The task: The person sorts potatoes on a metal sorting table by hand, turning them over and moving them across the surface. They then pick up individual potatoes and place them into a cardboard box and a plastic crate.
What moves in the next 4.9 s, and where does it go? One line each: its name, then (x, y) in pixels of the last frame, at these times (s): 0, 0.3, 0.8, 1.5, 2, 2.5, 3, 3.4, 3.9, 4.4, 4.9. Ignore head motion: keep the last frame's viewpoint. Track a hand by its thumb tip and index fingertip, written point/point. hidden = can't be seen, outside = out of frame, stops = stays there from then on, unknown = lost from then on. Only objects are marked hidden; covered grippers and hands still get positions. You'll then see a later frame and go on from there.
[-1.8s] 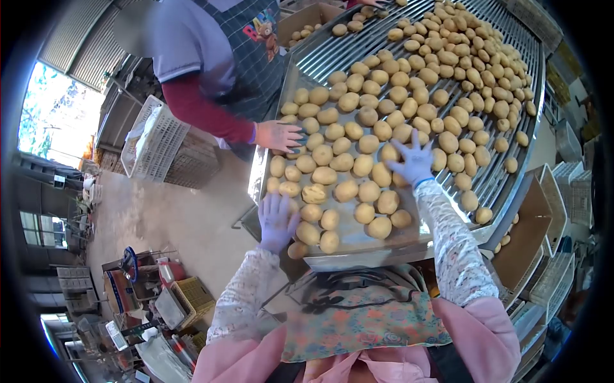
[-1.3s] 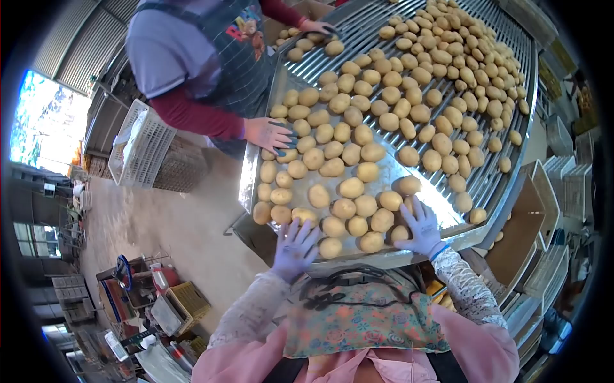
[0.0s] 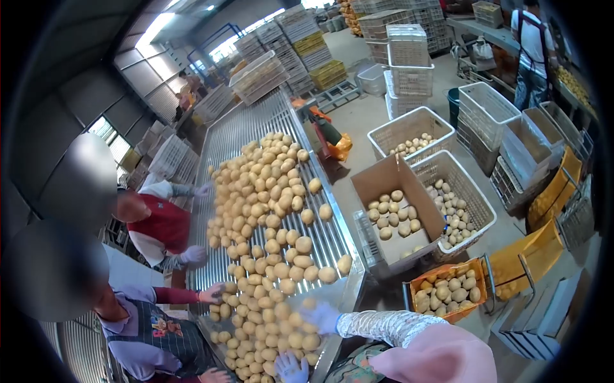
left hand: (303, 360)/(292, 351) (304, 380)/(287, 371) (284, 366)/(263, 369) (288, 366)/(269, 360) (279, 337)/(260, 337) outside/(275, 375) (299, 367)/(283, 360) (272, 370)/(254, 365) outside/(279, 379) (293, 364)/(275, 360) (291, 368)/(272, 362)
right hand: (320, 329)/(300, 315) (327, 322)/(307, 299) (313, 368)/(299, 349) (309, 380)/(297, 369) (293, 261)/(291, 244) (298, 353)/(280, 344) (308, 316)/(301, 313) (320, 317)/(305, 299) (322, 345)/(303, 330) (298, 335)/(296, 332) (292, 313)/(287, 297)

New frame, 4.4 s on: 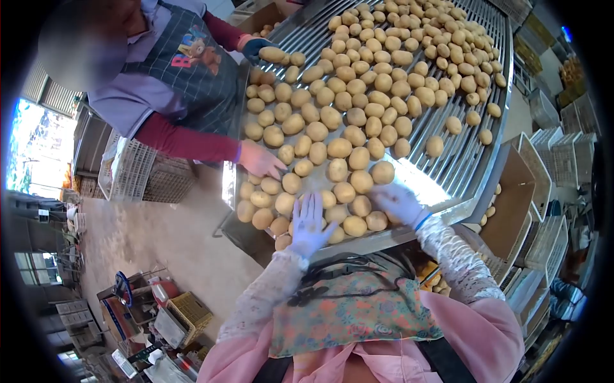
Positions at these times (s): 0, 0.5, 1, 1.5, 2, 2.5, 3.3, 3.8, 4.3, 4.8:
oval yellow potato: hidden (394, 162) (434, 190) (412, 206) (418, 207) (499, 200) hidden hidden hidden hidden
yellow potato: hidden hidden hidden hidden hidden hidden hidden hidden (358, 156) (501, 186)
left hand: (330, 217)/(315, 195) (323, 219)/(311, 195) (341, 193)/(331, 169) (329, 198)/(316, 179) (286, 219)/(278, 196) (347, 224)/(349, 201) (347, 221)/(346, 198) (350, 174)/(337, 149) (313, 237)/(304, 214) (304, 206)/(290, 187)
right hand: (378, 200)/(374, 192) (387, 170)/(395, 149) (438, 193)/(433, 175) (419, 214)/(415, 195) (425, 206)/(411, 190) (490, 193)/(504, 182) (387, 106)/(388, 96) (379, 150)/(378, 131) (357, 166)/(360, 147) (489, 182)/(505, 174)

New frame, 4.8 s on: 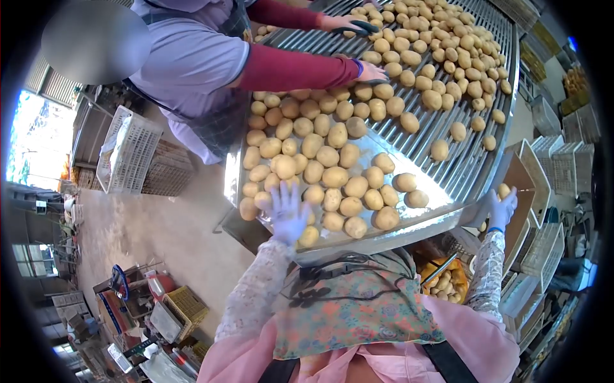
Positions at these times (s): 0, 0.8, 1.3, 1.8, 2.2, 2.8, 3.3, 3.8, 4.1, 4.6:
small yellow potato: hidden (383, 170) (404, 179) (424, 162) hidden hidden hidden hidden hidden hidden
tan potato: hidden hidden hidden hidden hidden hidden (400, 208) (506, 209) hidden hidden
oval yellow potato: hidden hidden hidden hidden hidden hidden hidden (371, 197) (371, 197) (508, 204)
left hand: (308, 205)/(294, 184) (333, 232)/(329, 208) (349, 185)/(336, 163) (281, 226)/(268, 203) (334, 188)/(313, 165) (309, 213)/(307, 196) (357, 189)/(353, 171) (313, 210)/(299, 191) (332, 194)/(314, 172) (344, 198)/(339, 180)
right hand: (491, 187)/(507, 180) (380, 178)/(379, 158) (413, 178)/(419, 153) (415, 171)/(417, 150) (437, 204)/(450, 177) (351, 229)/(360, 195) (384, 216)/(388, 195) (506, 210)/(512, 208) (380, 219)/(376, 201) (490, 211)/(486, 204)

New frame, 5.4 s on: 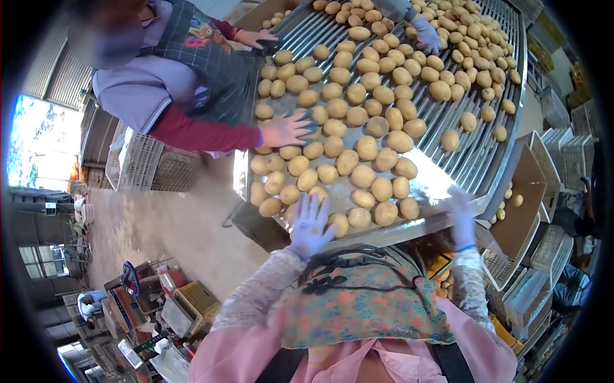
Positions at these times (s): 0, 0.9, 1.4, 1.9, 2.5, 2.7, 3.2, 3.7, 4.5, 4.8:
brown potato: (409, 209) (409, 209) (409, 209) (409, 209) (383, 215) (380, 216) (452, 268) hidden hidden hidden
left hand: (337, 228)/(329, 203) (345, 195)/(344, 178) (396, 226)/(402, 197) (357, 214)/(351, 191) (350, 197)/(349, 176) (339, 205)/(353, 191) (343, 198)/(345, 177) (348, 235)/(351, 212) (329, 226)/(328, 202) (357, 181)/(349, 155)
right hand: (451, 199)/(450, 188) (437, 195)/(434, 198) (434, 202)/(427, 194) (417, 191)/(421, 168) (380, 208)/(379, 192) (390, 217)/(392, 202) (465, 263)/(459, 256) (422, 219)/(429, 192) (415, 149)/(418, 141) (365, 151)/(361, 131)

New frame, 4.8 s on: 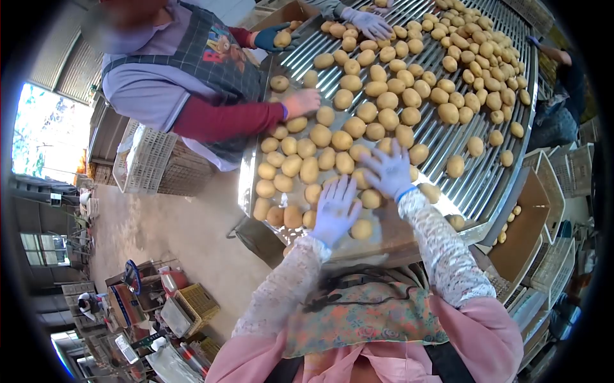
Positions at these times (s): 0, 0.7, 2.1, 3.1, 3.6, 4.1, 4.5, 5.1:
yellow potato: hidden hidden hidden (371, 145) (347, 159) (467, 256) hidden hidden
left hand: (359, 206)/(352, 180) (416, 247)/(421, 223) (316, 218)/(305, 194) (350, 248)/(353, 223) (354, 237)/(337, 210) (290, 191)/(272, 174) (363, 213)/(352, 184) (335, 250)/(333, 225)
right hand: (368, 176)/(366, 155) (429, 230)/(433, 211) (394, 202)/(393, 189) (398, 233)/(400, 207) (348, 163)/(345, 154) (457, 264)/(463, 246) (434, 248)/(445, 224) (364, 244)/(360, 229)

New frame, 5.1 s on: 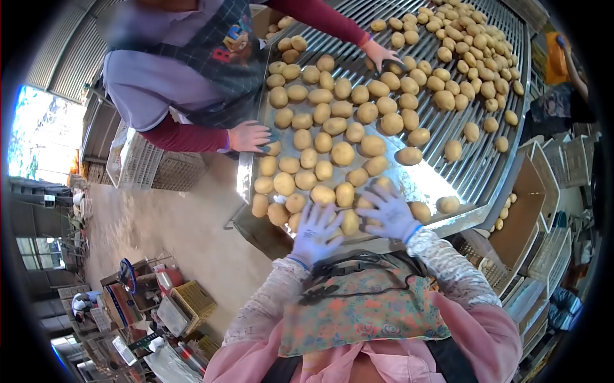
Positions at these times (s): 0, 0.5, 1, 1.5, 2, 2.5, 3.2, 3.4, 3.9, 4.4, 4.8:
brown potato: hidden hidden (391, 195) (470, 214) hidden hidden hidden hidden hidden hidden hidden
round brown potato: hidden hidden hidden hidden hidden (381, 219) (465, 289) hidden hidden hidden hidden
left hand: (338, 234)/(335, 208) (344, 205)/(325, 181) (342, 161)/(330, 149) (357, 225)/(360, 199) (365, 224)/(358, 195) (369, 171)/(364, 159) (321, 201)/(318, 178) (366, 200)/(355, 175) (327, 202)/(306, 182) (332, 173)/(311, 151) (355, 234)/(348, 203)
right hand: (368, 227)/(364, 211) (364, 184)/(354, 170) (384, 200)/(387, 185) (469, 208)/(470, 198) (412, 222)/(420, 190) (379, 240)/(374, 223) (461, 286)/(473, 289) (471, 235)/(490, 222) (350, 225)/(345, 202) (406, 139)/(411, 124) (419, 189)/(419, 183)

